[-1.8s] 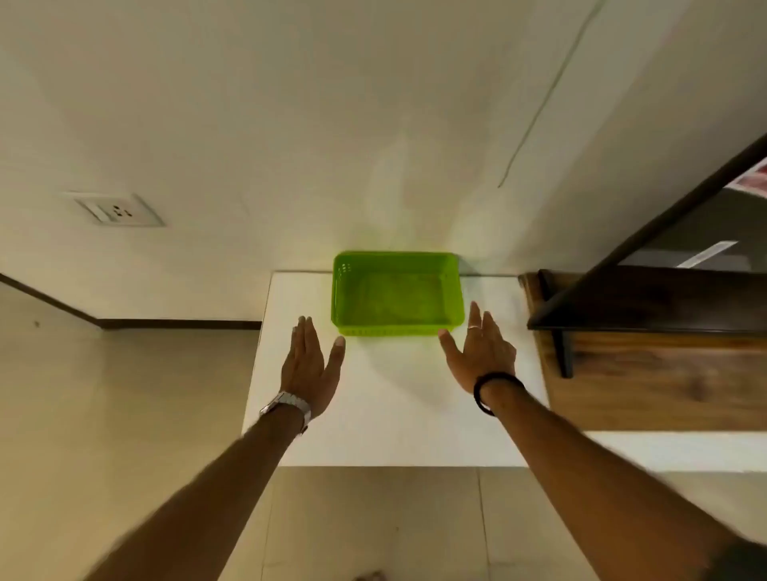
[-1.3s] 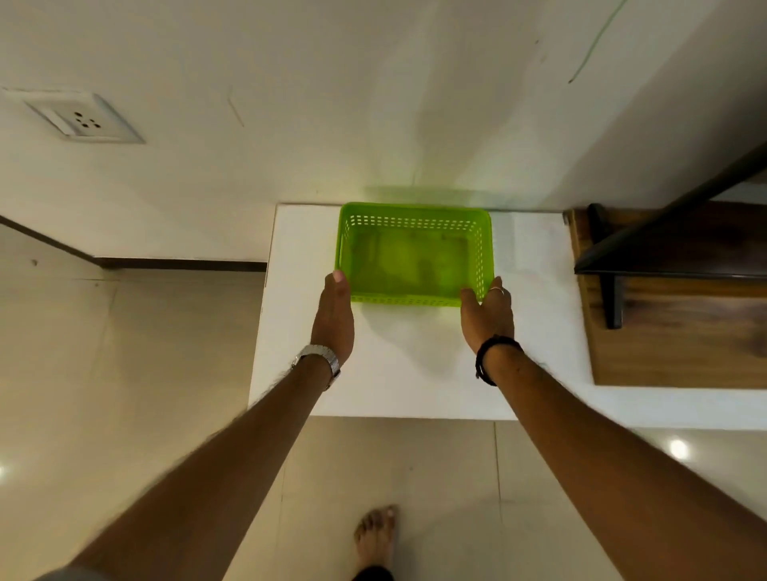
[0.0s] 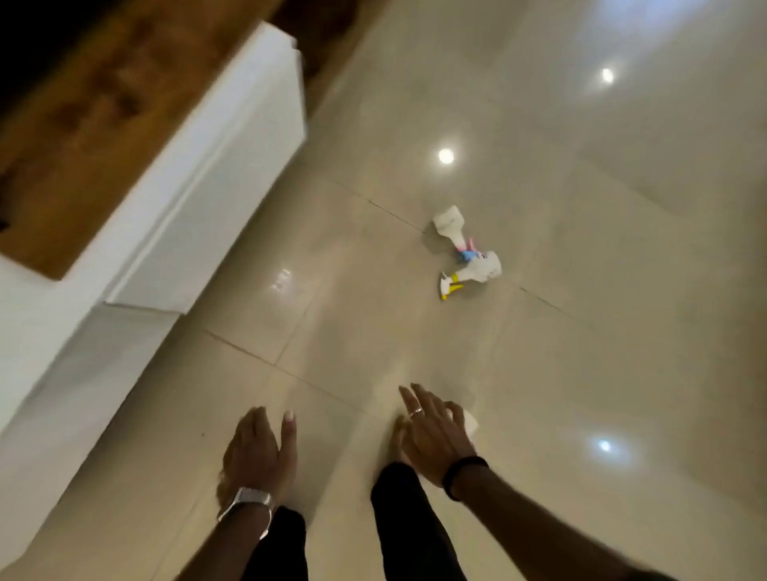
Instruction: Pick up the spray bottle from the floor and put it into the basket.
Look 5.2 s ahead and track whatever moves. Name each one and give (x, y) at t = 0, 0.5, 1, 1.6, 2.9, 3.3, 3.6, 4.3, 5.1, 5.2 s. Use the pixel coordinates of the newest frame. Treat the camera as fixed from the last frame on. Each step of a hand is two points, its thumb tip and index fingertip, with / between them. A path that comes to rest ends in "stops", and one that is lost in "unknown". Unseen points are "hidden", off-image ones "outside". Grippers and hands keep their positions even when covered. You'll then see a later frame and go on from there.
spray bottle with white trigger and red collar: (470, 424) (470, 424) (470, 424) (483, 415) (82, 398) outside outside outside stops
left hand: (286, 412)/(263, 412) (478, 392)/(455, 376) (475, 405)/(456, 392) (482, 388)/(473, 381) (74, 453)/(17, 412) outside outside outside (219, 387)/(192, 364) (278, 358)/(254, 334)
right hand: (405, 427)/(405, 385) (507, 445)/(517, 426) (470, 433)/(487, 427) (491, 397)/(497, 395) (78, 483)/(113, 400) outside outside outside (299, 363)/(294, 323) (363, 343)/(361, 307)

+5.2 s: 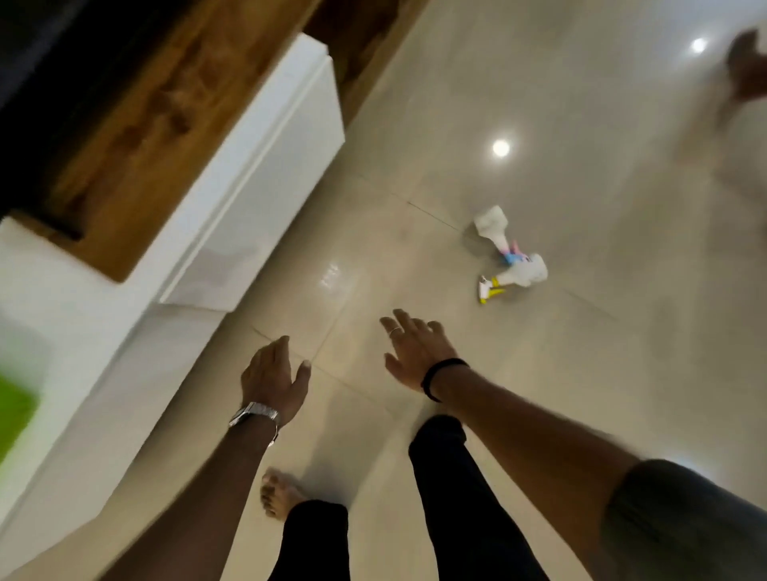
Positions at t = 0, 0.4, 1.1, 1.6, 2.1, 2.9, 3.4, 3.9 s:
spray bottle with yellow trigger: (518, 274) (518, 274) (518, 274) (510, 283) (508, 278) (256, 280) outside outside
left hand: (304, 363)/(284, 339) (482, 301)/(473, 269) (498, 305)/(488, 283) (499, 300)/(482, 287) (518, 280)/(501, 283) (277, 299)/(248, 281) outside outside
right hand: (386, 353)/(387, 316) (537, 317)/(543, 291) (531, 290)/(523, 267) (515, 303)/(527, 276) (496, 295)/(508, 288) (234, 299)/(254, 291) outside outside

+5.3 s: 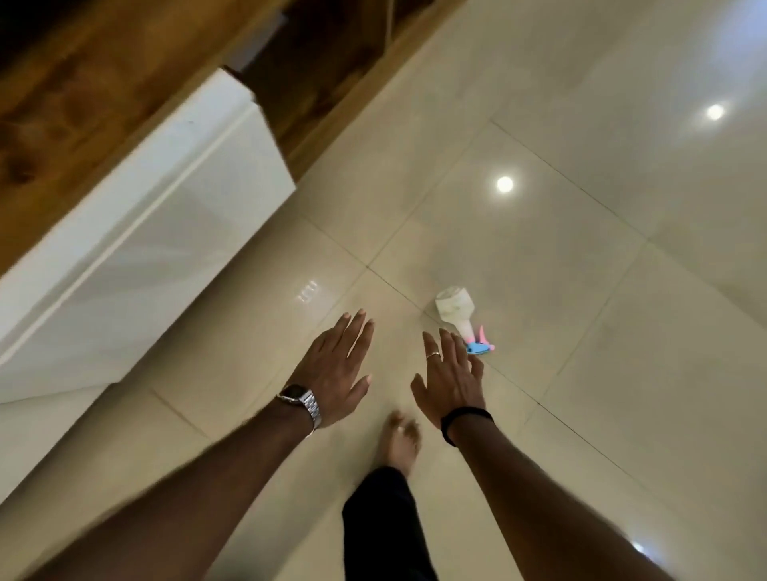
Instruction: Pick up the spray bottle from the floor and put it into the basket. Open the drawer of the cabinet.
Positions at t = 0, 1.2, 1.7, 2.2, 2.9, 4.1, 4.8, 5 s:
spray bottle with blue and pink trigger: (460, 315) (473, 318) (450, 280) (155, 319) outside outside outside outside
left hand: (378, 372)/(377, 316) (459, 340)/(455, 297) (453, 318)/(419, 263) (149, 375)/(80, 325) outside outside outside outside
right hand: (425, 373)/(435, 329) (476, 321)/(478, 328) (447, 277)/(451, 276) (109, 346)/(140, 323) outside outside outside outside

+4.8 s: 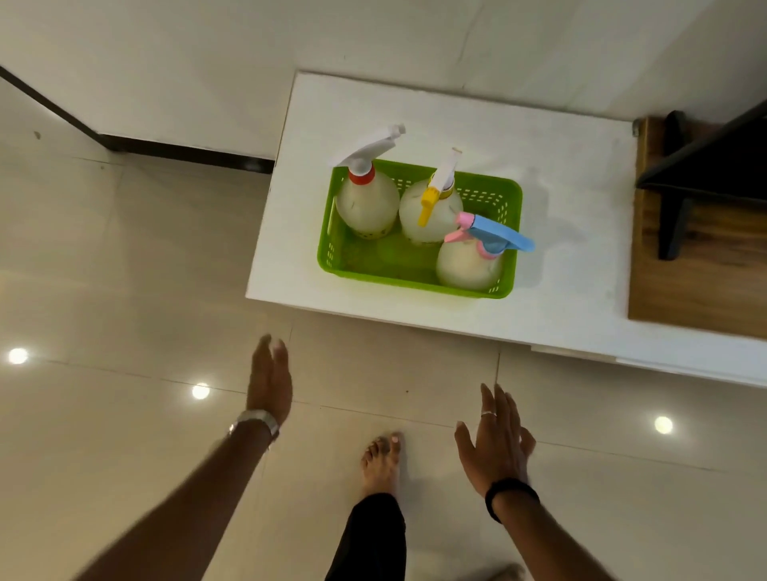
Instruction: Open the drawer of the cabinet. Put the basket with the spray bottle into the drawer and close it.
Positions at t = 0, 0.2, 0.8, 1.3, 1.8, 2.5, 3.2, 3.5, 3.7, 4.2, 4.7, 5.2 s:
green plastic basket: (416, 236) (416, 236) (416, 236) (416, 236) (416, 236) (416, 236) (416, 236) (416, 236) (416, 236) (416, 236) (416, 234) (401, 338)
spray bottle with white trigger and red collar: (366, 195) (366, 195) (366, 195) (366, 195) (366, 195) (366, 195) (366, 195) (366, 195) (366, 195) (366, 195) (364, 196) (344, 293)
spray bottle with yellow trigger: (430, 207) (430, 207) (430, 207) (430, 207) (430, 207) (430, 207) (430, 207) (430, 207) (430, 207) (430, 207) (428, 209) (415, 313)
spray bottle with blue and pink trigger: (473, 256) (473, 256) (473, 256) (473, 256) (473, 256) (473, 256) (473, 256) (473, 256) (473, 256) (473, 256) (472, 258) (460, 372)
white cabinet drawer: (425, 328) (425, 328) (420, 337) (420, 365) (417, 423) (406, 473) (401, 484) (402, 490) (400, 491) (403, 503) stops
left hand: (279, 333)/(264, 323) (340, 376)/(330, 360) (349, 399)/(345, 375) (375, 427)/(359, 368) (378, 500)/(362, 433) (367, 572)/(354, 497) (357, 556)/(344, 522) (353, 570)/(339, 535) (352, 569)/(346, 515) (328, 276)/(302, 221) (323, 242)/(318, 236) (298, 346)/(305, 318)
right hand: (461, 419)/(487, 383) (458, 391)/(488, 359) (470, 411)/(484, 360) (449, 429)/(475, 373) (443, 510)/(466, 444) (424, 578)/(458, 512) outside/(452, 542) (428, 576)/(443, 533) (425, 561)/(444, 517) (517, 282)/(546, 250) (507, 284)/(520, 252) (502, 400)/(496, 361)

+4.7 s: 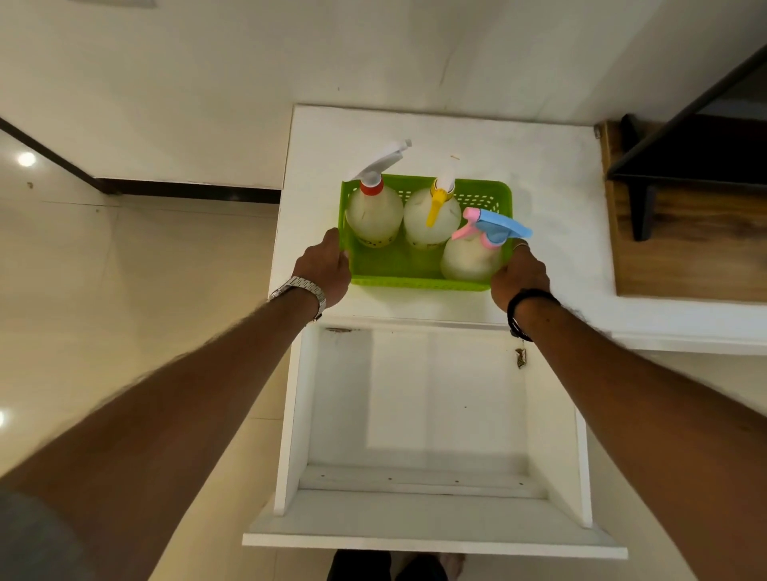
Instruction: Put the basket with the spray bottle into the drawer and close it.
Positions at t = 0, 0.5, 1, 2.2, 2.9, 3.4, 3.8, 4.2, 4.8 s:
green plastic basket: (424, 236) (427, 323) (411, 444) (374, 458) (379, 482) stops
spray bottle with white trigger and red collar: (374, 207) (372, 290) (365, 426) (340, 444) (341, 469) stops
spray bottle with yellow trigger: (433, 213) (438, 298) (416, 428) (377, 448) (387, 477) stops
spray bottle with blue and pink trigger: (476, 253) (482, 349) (456, 464) (405, 471) (412, 493) stops
white cabinet drawer: (431, 489) (431, 489) (431, 489) (431, 489) (431, 489) (431, 489) (438, 508) (438, 476) (442, 402)
left hand: (341, 252)/(334, 248) (332, 345)/(334, 320) (334, 462)/(335, 434) (330, 468)/(316, 446) (337, 497)/(340, 497) outside/(324, 573) (316, 517)/(344, 525) (312, 461)/(345, 466) (308, 374)/(355, 388)
right hand: (509, 273)/(515, 245) (520, 375)/(509, 342) (476, 462)/(477, 441) (432, 475)/(434, 454) (449, 484)/(445, 464) outside/(518, 550) (485, 529)/(479, 533) (495, 472)/(487, 489) (506, 377)/(490, 406)

